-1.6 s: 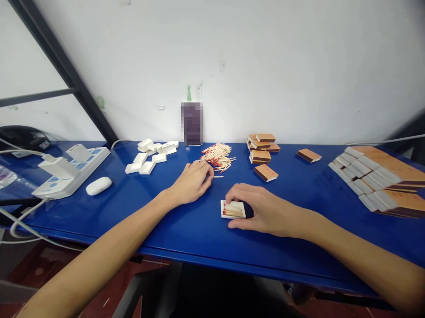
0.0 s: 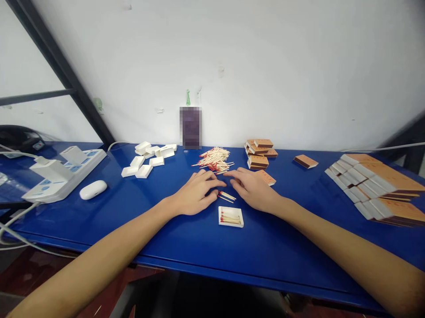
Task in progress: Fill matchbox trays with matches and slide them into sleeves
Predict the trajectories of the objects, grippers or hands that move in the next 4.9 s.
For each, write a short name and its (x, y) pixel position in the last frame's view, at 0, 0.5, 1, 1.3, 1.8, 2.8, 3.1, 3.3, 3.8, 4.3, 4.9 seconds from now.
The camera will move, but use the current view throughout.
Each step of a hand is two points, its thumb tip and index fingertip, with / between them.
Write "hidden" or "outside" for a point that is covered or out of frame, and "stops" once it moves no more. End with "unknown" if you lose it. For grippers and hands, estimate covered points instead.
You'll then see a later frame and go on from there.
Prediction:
left hand: (217, 191)/(227, 188) (220, 199)/(224, 192) (216, 196)/(219, 190) (207, 184)/(212, 173) (213, 186)/(216, 177) (214, 185)/(216, 173) (214, 185)/(218, 172) (213, 186)/(218, 174) (213, 186)/(219, 178) (214, 186)/(218, 183) (217, 190)/(220, 191)
right hand: (232, 180)/(224, 178) (230, 179)/(227, 182) (228, 193)/(229, 199) (231, 180)/(224, 178) (228, 178)/(223, 171) (227, 178)/(223, 171) (228, 178)/(222, 172) (228, 178)/(222, 173) (228, 180)/(223, 179) (230, 184)/(230, 186) (233, 189)/(232, 192)

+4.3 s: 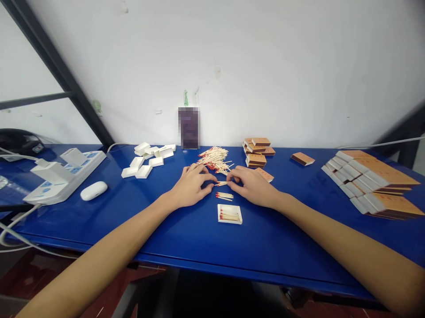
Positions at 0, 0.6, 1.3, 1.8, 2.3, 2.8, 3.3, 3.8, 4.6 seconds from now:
small bunch of red-tipped matches: (224, 196) (224, 196) (225, 194) (233, 186) (235, 191) (230, 211) (228, 213) hidden hidden
red-tipped match: hidden hidden hidden hidden (229, 201) (221, 201) (213, 200) (225, 210) hidden
left hand: (213, 185)/(217, 182) (216, 188)/(220, 189) (216, 188)/(216, 190) (222, 213)/(222, 214) (209, 185)/(212, 186) (227, 201)/(230, 204) (208, 200)/(205, 204) (222, 211)/(221, 210) (222, 223)/(227, 219)
right hand: (229, 182)/(229, 184) (231, 187)/(231, 190) (226, 192)/(225, 192) (230, 191)/(231, 193) (234, 194)/(238, 197) (227, 213)/(232, 217) (228, 216)/(232, 224) (251, 164)/(258, 181) (224, 176)/(229, 178)

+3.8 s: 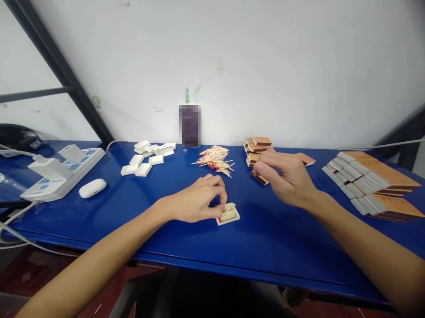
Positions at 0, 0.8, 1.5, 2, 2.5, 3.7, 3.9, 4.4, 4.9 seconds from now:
left hand: (222, 210)/(221, 209) (223, 222)/(228, 218) (219, 195)/(219, 182) (215, 184)/(217, 180) (215, 185)/(216, 182) (220, 194)/(218, 196) (213, 181)/(216, 178) (209, 181)/(215, 178) (200, 169)/(203, 167)
right hand: (253, 163)/(260, 181) (224, 175)/(229, 177) (228, 192)/(230, 195) (230, 197)/(231, 200) (228, 196)/(229, 198) (228, 184)/(227, 187) (229, 182)/(221, 182) (234, 174)/(229, 172) (230, 168)/(229, 166)

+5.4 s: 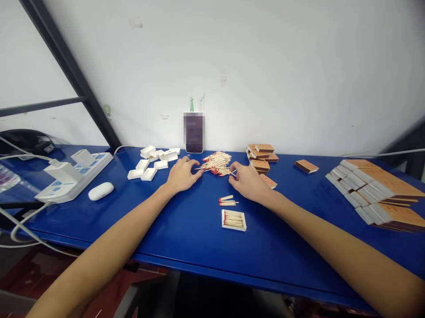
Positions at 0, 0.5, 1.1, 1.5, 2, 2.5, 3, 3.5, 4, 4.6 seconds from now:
small bunch of red-tipped matches: (228, 202) (228, 202) (228, 202) (228, 200) (228, 200) (230, 200) (232, 200) (236, 207) (233, 216) (229, 213)
left hand: (201, 171)/(199, 166) (192, 168)/(193, 170) (223, 194)/(224, 202) (214, 183)/(215, 186) (222, 200)/(221, 196) (222, 201)/(222, 195) (221, 203)/(222, 198) (220, 204)/(222, 198) (227, 238)/(221, 214) (225, 229)/(220, 211)
right hand: (232, 176)/(230, 173) (237, 175)/(238, 179) (234, 188)/(228, 188) (224, 197)/(223, 198) (226, 204)/(226, 201) (228, 200)/(229, 202) (234, 202)/(229, 204) (236, 212)/(233, 213) (233, 218)/(233, 224) (228, 217)/(229, 220)

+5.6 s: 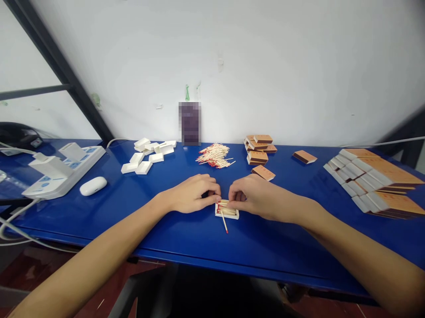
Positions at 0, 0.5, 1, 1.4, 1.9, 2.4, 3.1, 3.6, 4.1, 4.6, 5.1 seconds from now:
red-tipped match: (224, 222) (224, 222) (225, 222) (226, 211) (227, 209) (227, 184) (226, 209) hidden hidden hidden hidden
left hand: (221, 199)/(216, 204) (222, 202)/(213, 204) (223, 228)/(230, 221) (224, 212)/(224, 213) (222, 210)/(224, 212) (226, 186)/(225, 188) (225, 207)/(220, 201) (220, 205)/(209, 210) (217, 202)/(207, 210) (216, 201)/(209, 212) (214, 200)/(206, 209)
right hand: (227, 204)/(234, 210) (231, 206)/(235, 209) (232, 209)/(238, 209) (245, 201)/(248, 206) (238, 207)/(245, 211) (233, 198)/(234, 197) (224, 215)/(225, 215) (226, 211)/(227, 214) (226, 207)/(233, 211) (221, 208)/(225, 204) (225, 203)/(228, 201)

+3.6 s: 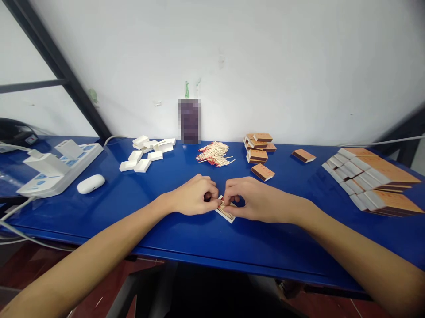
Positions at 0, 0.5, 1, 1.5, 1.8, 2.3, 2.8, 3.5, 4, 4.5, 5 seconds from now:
small bunch of red-tipped matches: hidden hidden hidden hidden hidden (222, 172) (224, 178) (217, 186) (214, 187) (216, 186) (218, 189)
left hand: (219, 203)/(209, 208) (217, 201)/(207, 208) (215, 199)/(208, 211) (214, 198)/(206, 207) (204, 168)/(194, 180) (220, 223)/(234, 206) (225, 209)/(230, 191) (211, 188)/(215, 186) (207, 188)/(212, 185) (204, 187)/(211, 187) (210, 189)/(212, 190)
right hand: (226, 209)/(227, 212) (226, 206)/(233, 209) (221, 206)/(225, 202) (225, 201)/(228, 199) (234, 171)/(223, 161) (229, 174)/(224, 175) (230, 184)/(224, 183) (237, 184)/(236, 189) (219, 187)/(212, 190) (224, 189)/(218, 189) (224, 192)/(219, 190)

